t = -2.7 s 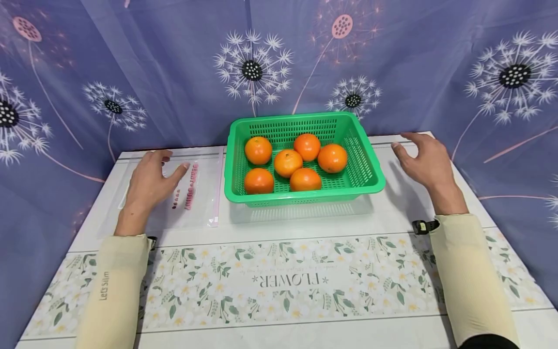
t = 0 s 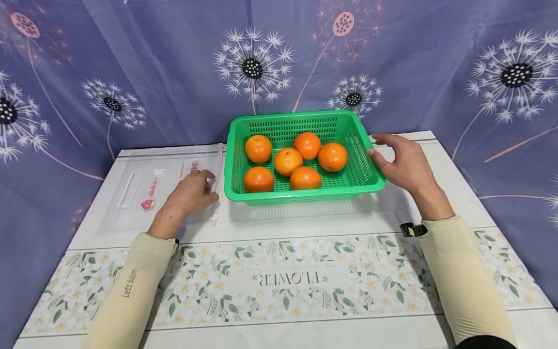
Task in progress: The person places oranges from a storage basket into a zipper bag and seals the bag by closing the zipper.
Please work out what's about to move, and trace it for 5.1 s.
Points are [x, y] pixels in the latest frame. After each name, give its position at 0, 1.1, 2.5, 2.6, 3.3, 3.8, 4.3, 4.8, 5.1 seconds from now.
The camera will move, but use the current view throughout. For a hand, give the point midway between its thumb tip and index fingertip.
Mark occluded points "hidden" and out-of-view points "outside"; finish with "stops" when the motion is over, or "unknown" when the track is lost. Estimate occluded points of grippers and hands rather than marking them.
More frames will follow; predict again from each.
clear plastic zipper bag: [162, 189] [162, 189] [168, 179] [170, 179] [176, 177] [183, 173] [197, 167] [212, 162] [218, 161]
left hand: [216, 186] [211, 183] [200, 168] [200, 168] [206, 168] [211, 164] [223, 159] [233, 155] [238, 153]

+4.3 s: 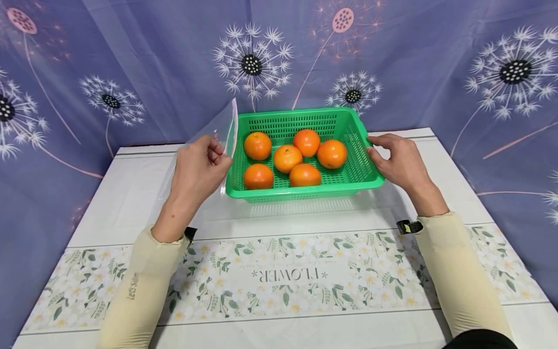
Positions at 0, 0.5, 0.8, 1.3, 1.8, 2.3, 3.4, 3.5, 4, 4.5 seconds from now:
clear plastic zipper bag: [197, 164] [212, 159] [218, 158] stops
left hand: [223, 156] [232, 152] [238, 150] [245, 151] stops
right hand: [371, 144] [371, 144] [371, 144] [371, 143] [370, 144] [358, 140] [310, 134] [304, 135] [285, 136] [272, 134]

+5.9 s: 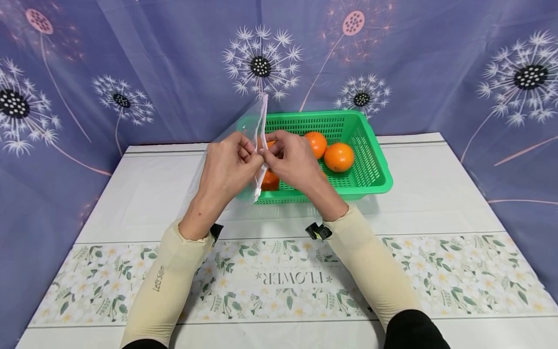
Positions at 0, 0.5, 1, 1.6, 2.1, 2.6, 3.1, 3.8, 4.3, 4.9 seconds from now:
clear plastic zipper bag: [232, 161] [233, 162] [236, 163] [239, 163] [237, 162] [232, 164] [228, 165] stops
left hand: [257, 154] [256, 152] [248, 151] [240, 146] [229, 141] [219, 137] [211, 141] [198, 138] [191, 138] [198, 139]
right hand: [264, 146] [263, 146] [265, 147] [272, 149] [276, 148] [278, 148] [282, 147] stops

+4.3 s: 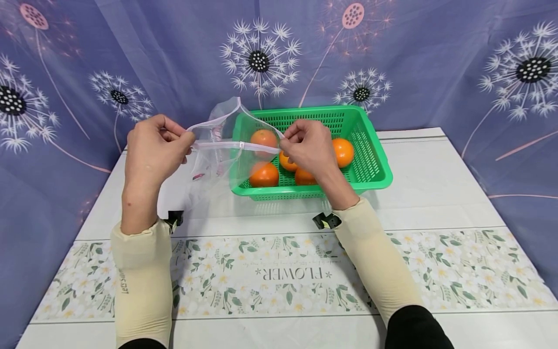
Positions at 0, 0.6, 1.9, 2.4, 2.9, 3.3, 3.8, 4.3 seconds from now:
left hand: [188, 135] [196, 136] [205, 138] stops
right hand: [286, 141] [284, 142] [270, 145] [275, 142] [279, 142] [297, 140] [303, 145] [307, 156]

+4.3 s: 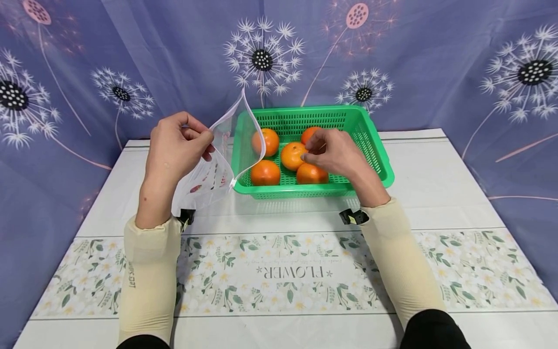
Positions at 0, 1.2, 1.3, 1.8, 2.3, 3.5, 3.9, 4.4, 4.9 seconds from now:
orange: [312, 174] [310, 175] [310, 175] [308, 175] [308, 175] [310, 170] [311, 169] [313, 166] [311, 160]
right hand: [309, 155] [309, 171] [309, 171] [305, 173] [304, 173] [306, 169] [306, 167] [308, 162] [306, 157]

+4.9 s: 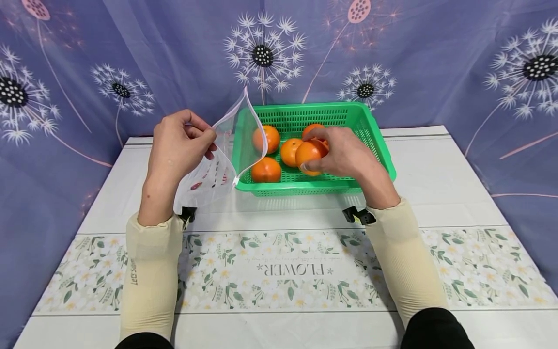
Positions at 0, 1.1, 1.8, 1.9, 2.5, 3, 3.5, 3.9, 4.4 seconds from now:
orange: [311, 157] [307, 148] [299, 143] [298, 142] [286, 136] [272, 133] [257, 133] [246, 134] [238, 137]
right hand: [307, 154] [302, 146] [293, 139] [292, 138] [281, 132] [266, 128] [250, 129] [239, 133] [231, 135]

